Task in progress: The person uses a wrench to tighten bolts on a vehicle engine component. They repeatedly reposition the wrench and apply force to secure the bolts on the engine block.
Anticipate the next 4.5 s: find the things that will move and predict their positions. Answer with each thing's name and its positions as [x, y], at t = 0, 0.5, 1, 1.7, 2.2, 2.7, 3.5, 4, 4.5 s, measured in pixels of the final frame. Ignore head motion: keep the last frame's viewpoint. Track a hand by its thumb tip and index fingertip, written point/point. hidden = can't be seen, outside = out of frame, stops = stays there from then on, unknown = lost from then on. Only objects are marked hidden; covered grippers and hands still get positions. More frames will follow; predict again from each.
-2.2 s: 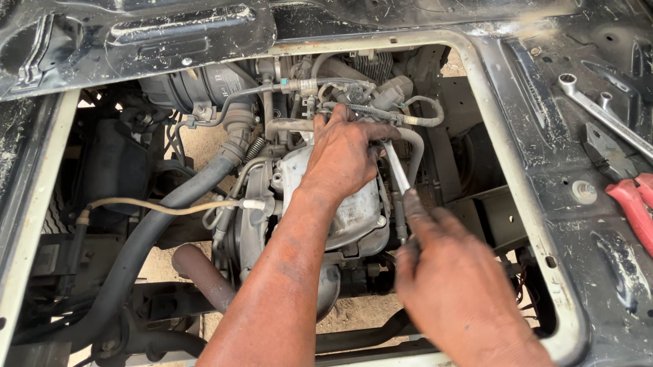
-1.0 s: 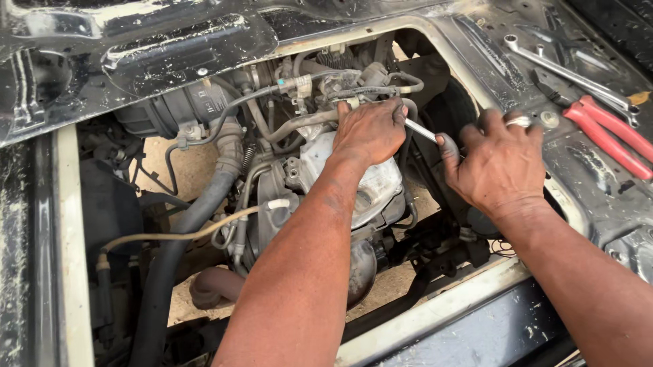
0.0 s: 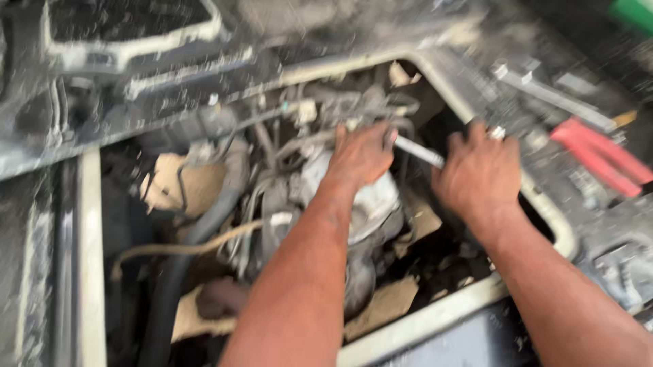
silver double-ended ring wrench: [437, 160] [430, 159] [422, 131] [450, 108] [448, 112] [464, 153] [444, 203] [456, 196] [451, 192]
tubular metal socket spanner: hidden hidden hidden [408, 161] [406, 177] [408, 173] [405, 174] [407, 169] hidden
left hand: [386, 132]/[386, 129] [371, 148]/[380, 109] [381, 133]/[384, 120] [401, 158]/[418, 141] [392, 176]/[416, 168] [399, 184]/[417, 173] [401, 190]/[418, 172] [405, 189]/[416, 171] [416, 163]/[413, 182]
right hand: [424, 162]/[450, 140] [422, 133]/[422, 169] [423, 120]/[424, 143] [450, 96]/[446, 113] [447, 100]/[442, 122] [460, 128]/[445, 149] [450, 210]/[445, 217] [477, 218]/[472, 204] [456, 197]/[464, 197]

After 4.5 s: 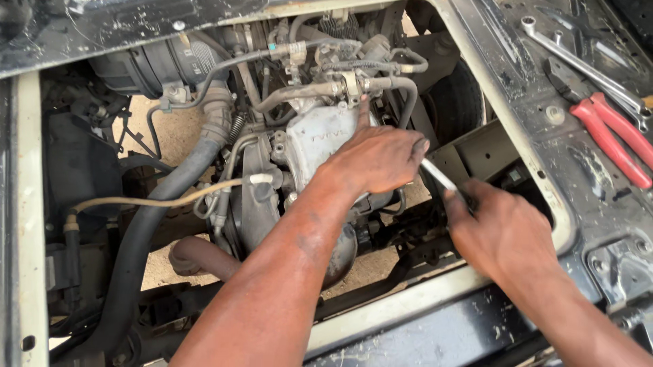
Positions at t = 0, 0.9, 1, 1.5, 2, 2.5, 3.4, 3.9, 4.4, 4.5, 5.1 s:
silver double-ended ring wrench: [451, 187] [450, 180] [444, 181] [470, 150] [485, 142] [406, 231] [448, 123] [412, 216] [431, 216] [437, 170] [473, 130]
left hand: [419, 149]/[412, 168] [442, 155]/[435, 174] [440, 170]/[439, 179] [400, 169]/[427, 159] [373, 163]/[418, 146] [390, 164]/[429, 122] [380, 166]/[413, 119] [383, 165]/[412, 135] [386, 166]/[411, 150] [393, 166]/[413, 151] [404, 168]/[409, 120]
right hand: [455, 193]/[464, 194] [441, 180]/[464, 197] [440, 182]/[464, 186] [474, 154]/[497, 155] [497, 153]/[499, 166] [421, 192]/[400, 200] [431, 115]/[455, 111] [424, 182]/[406, 191] [412, 189]/[402, 200] [439, 178]/[427, 186] [417, 128]/[456, 135]

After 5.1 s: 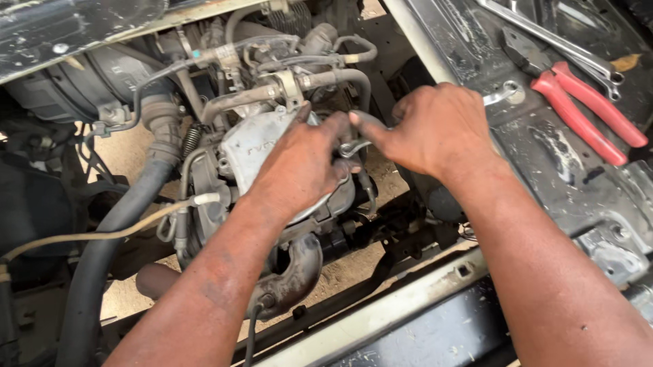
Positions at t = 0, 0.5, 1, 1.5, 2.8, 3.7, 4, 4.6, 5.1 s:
silver double-ended ring wrench: [418, 120] [405, 139] [398, 145] [394, 166] [396, 230] [415, 120] [386, 237] [348, 248] [397, 70]
tubular metal socket spanner: [344, 151] [346, 148] [352, 155] hidden [362, 162] [361, 163] [363, 164] [362, 166] [363, 161]
left hand: [352, 173]/[349, 120] [354, 165]/[346, 140] [345, 175]/[352, 144] [360, 166]/[351, 152] [349, 183]/[366, 159] [362, 185]/[360, 170] [351, 188]/[358, 173] [344, 189]/[358, 164] [355, 183]/[361, 163]
right hand: [358, 128]/[404, 127] [366, 161]/[407, 161] [363, 145]/[379, 144] [369, 179]/[364, 169] [398, 179]/[382, 185] [373, 143]/[376, 118] [385, 174]/[374, 185] [361, 171]/[348, 190] [357, 140]/[374, 99]

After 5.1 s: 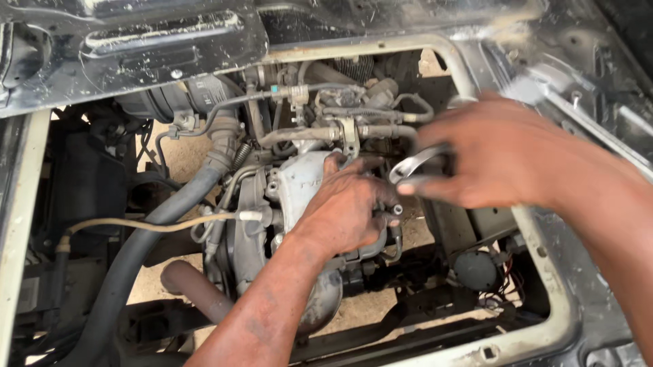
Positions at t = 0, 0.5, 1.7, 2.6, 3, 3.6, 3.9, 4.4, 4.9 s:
silver double-ended ring wrench: [449, 143] [431, 227] [408, 196] [410, 199] [413, 199] [410, 199] [408, 198] [405, 190] [404, 194]
left hand: [383, 230]/[394, 212] [385, 225]/[394, 203] [410, 232]/[411, 200] [402, 224]/[395, 207] [405, 227]/[395, 214] [400, 227]/[398, 202] [395, 224]/[391, 208] [400, 228]/[389, 204] [403, 222]/[382, 221]
right hand: [398, 194]/[420, 160] [411, 229]/[394, 215] [398, 229]/[399, 202] [407, 223]/[405, 181] [402, 229]/[406, 184] [406, 226]/[405, 188] [401, 227]/[402, 187] [407, 229]/[408, 175] [406, 226]/[402, 173]

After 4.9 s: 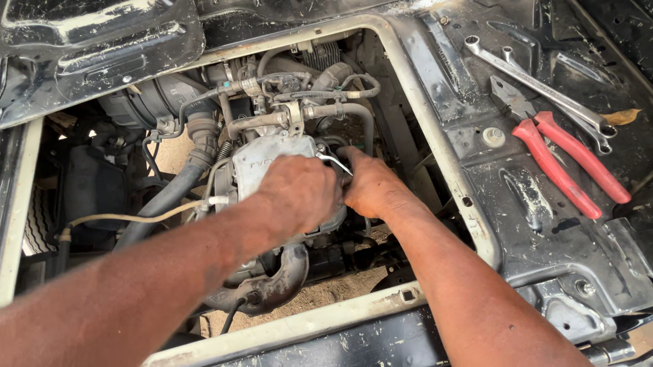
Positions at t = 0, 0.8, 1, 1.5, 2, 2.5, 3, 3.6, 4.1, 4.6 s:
silver double-ended ring wrench: [345, 169] [345, 171] [345, 169] [346, 168] [347, 162] [347, 165] [347, 166] [347, 166] [347, 159] [339, 149]
left hand: [329, 192]/[316, 194] [320, 189]/[309, 190] [323, 191]/[321, 192] [321, 190]/[313, 186] [324, 189]/[338, 172] [332, 185]/[318, 183] [328, 193]/[317, 194] [321, 198]/[312, 186] [329, 189]/[318, 163] [337, 187]/[342, 155]
right hand: [347, 199]/[344, 150] [345, 197]/[342, 148] [347, 197]/[342, 147] [337, 201]/[345, 143] [334, 201]/[347, 139] [343, 197]/[348, 137] [342, 198]/[347, 136] [343, 196]/[346, 137] [343, 193]/[344, 134] [340, 192]/[345, 129]

